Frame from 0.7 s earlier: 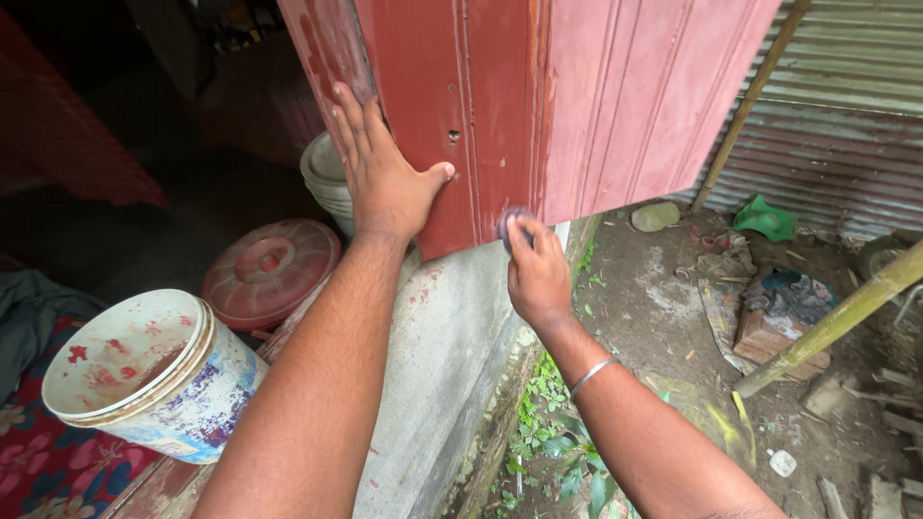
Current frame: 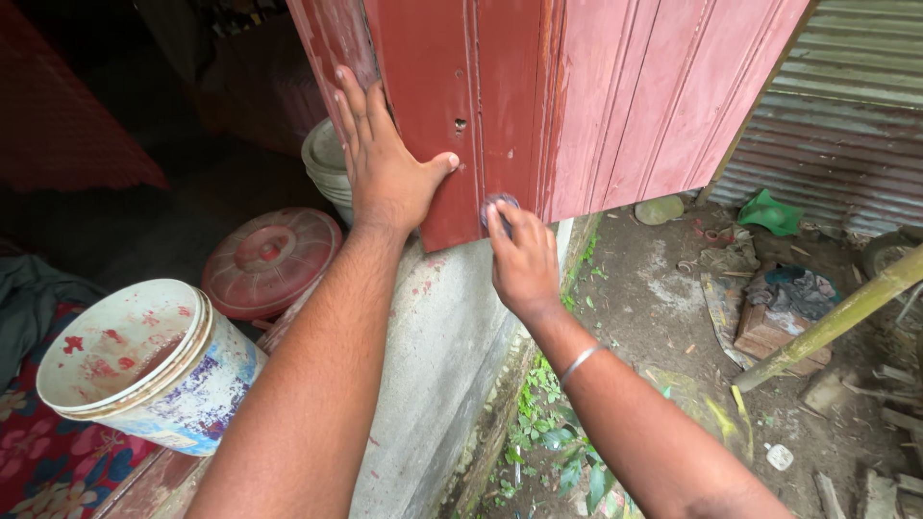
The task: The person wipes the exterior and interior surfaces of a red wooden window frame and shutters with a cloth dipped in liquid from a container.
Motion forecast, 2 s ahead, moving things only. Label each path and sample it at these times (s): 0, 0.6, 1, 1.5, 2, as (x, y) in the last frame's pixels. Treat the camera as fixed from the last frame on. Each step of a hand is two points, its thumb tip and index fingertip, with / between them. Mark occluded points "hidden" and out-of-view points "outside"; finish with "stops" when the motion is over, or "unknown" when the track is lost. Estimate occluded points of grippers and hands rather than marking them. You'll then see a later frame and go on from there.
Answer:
small dark purple-grey cloth: (498, 212) (538, 229) (526, 215) outside hidden
left hand: (456, 162)/(372, 74) (457, 169)/(381, 83) (451, 164)/(359, 76) outside unknown
right hand: (504, 242)/(490, 208) (544, 268)/(532, 237) (530, 249)/(522, 211) outside unknown

